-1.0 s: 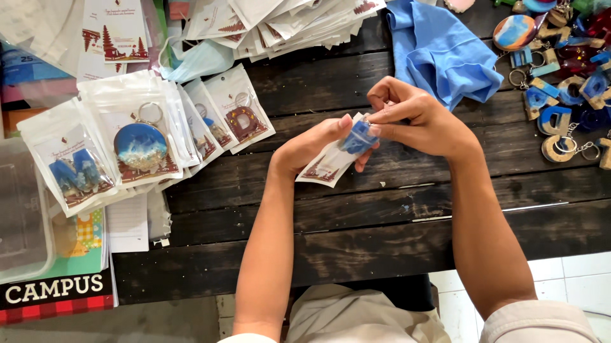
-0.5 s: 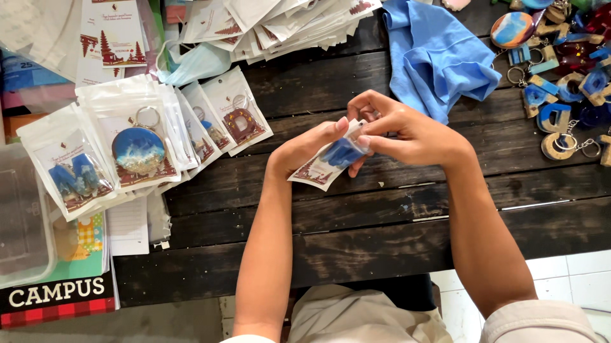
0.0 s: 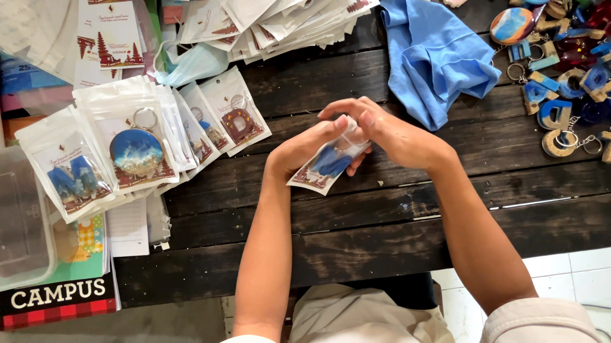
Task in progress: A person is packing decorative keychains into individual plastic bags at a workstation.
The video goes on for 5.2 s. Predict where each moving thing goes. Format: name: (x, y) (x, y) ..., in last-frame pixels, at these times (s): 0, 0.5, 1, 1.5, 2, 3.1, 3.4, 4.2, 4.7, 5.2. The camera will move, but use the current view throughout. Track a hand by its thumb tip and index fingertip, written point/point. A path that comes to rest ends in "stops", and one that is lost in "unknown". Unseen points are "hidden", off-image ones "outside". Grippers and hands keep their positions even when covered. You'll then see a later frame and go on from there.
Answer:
blue letter M keychain: (331, 161) (325, 164) (324, 153) (325, 161) (324, 161) (321, 167) (325, 159) (333, 151) (330, 159) (328, 146)
small white plastic bag with printed card: (329, 157) (324, 160) (322, 148) (324, 157) (324, 156) (320, 161) (324, 151) (336, 139) (334, 143) (335, 125)
left hand: (349, 118)/(362, 150) (339, 122)/(361, 144) (316, 97)/(360, 108) (336, 108)/(366, 116) (331, 112)/(365, 131) (333, 109)/(356, 135) (329, 107)/(356, 143) (330, 102)/(363, 156) (333, 105)/(362, 160) (331, 109)/(362, 137)
right hand: (365, 111)/(321, 112) (356, 123)/(330, 145) (350, 125)/(352, 113) (339, 117)/(340, 123) (341, 121)/(331, 143) (331, 145)/(327, 168) (338, 129)/(330, 156) (358, 118)/(336, 148) (351, 130)/(327, 158) (359, 111)/(340, 117)

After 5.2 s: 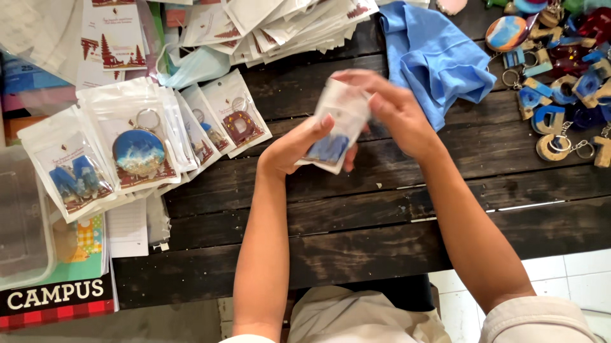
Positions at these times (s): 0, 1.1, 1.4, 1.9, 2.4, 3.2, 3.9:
blue letter M keychain: (328, 148) (344, 141) (339, 139) (344, 115) (237, 124) (232, 129) (232, 129)
small white plastic bag with printed card: (335, 127) (343, 122) (337, 119) (342, 93) (228, 106) (227, 115) (227, 115)
left hand: (331, 111)/(362, 139) (321, 88)/(337, 115) (298, 88)/(320, 116) (271, 78)/(310, 89) (339, 103)/(336, 84) (348, 107)/(342, 114) (347, 101)/(340, 113)
right hand: (359, 113)/(340, 119) (349, 90)/(350, 105) (373, 77)/(353, 112) (353, 92)/(351, 99) (242, 88)/(250, 96) (242, 98)/(273, 116) (280, 10)/outside

